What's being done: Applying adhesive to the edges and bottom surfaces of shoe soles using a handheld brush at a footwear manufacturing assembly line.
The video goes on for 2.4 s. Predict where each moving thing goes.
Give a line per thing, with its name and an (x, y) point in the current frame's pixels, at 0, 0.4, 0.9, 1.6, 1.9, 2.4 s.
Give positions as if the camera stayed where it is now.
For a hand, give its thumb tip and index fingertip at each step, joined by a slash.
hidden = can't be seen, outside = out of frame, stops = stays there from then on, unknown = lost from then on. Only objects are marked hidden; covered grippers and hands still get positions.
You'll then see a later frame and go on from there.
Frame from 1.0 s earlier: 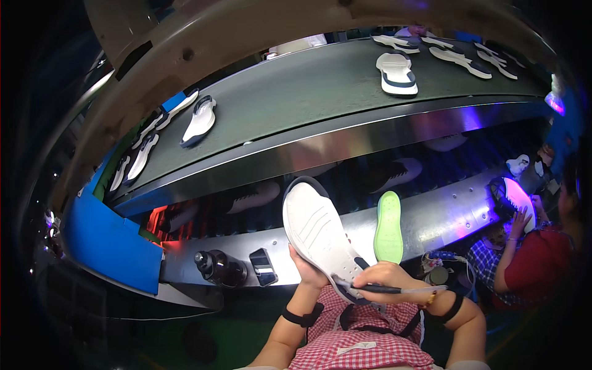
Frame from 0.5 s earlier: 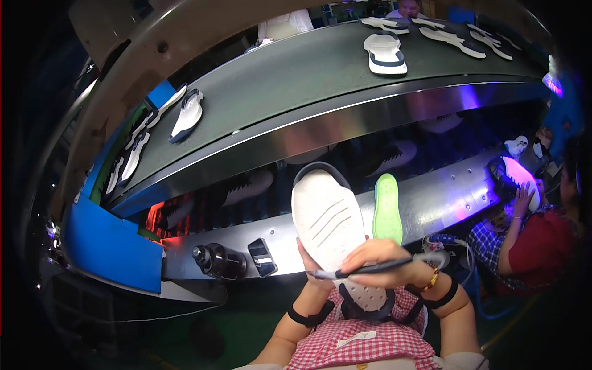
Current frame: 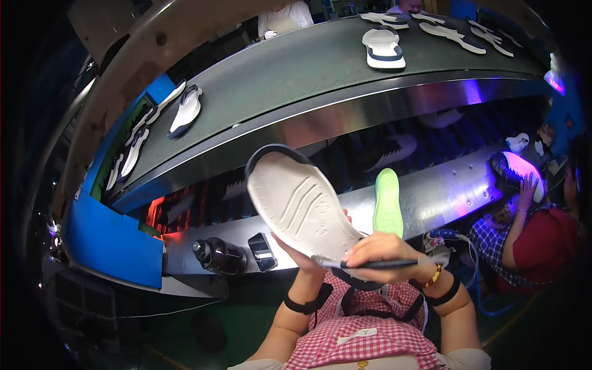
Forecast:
white shoe sole with navy trim: (310, 217) (294, 215) (301, 222) (309, 231) (307, 217) (284, 221)
black adhesive brush with hose: (370, 265) (386, 263) (381, 256) (378, 264) (388, 256) (390, 272)
left hand: (270, 233)/(315, 198) (259, 231)/(295, 194) (260, 240)/(287, 201) (269, 244)/(288, 213) (268, 229)/(289, 200) (245, 240)/(280, 198)
right hand: (363, 270)/(356, 262) (372, 269)/(366, 262) (370, 265)/(365, 255) (368, 272)/(364, 259) (375, 264)/(372, 253) (377, 286)/(368, 275)

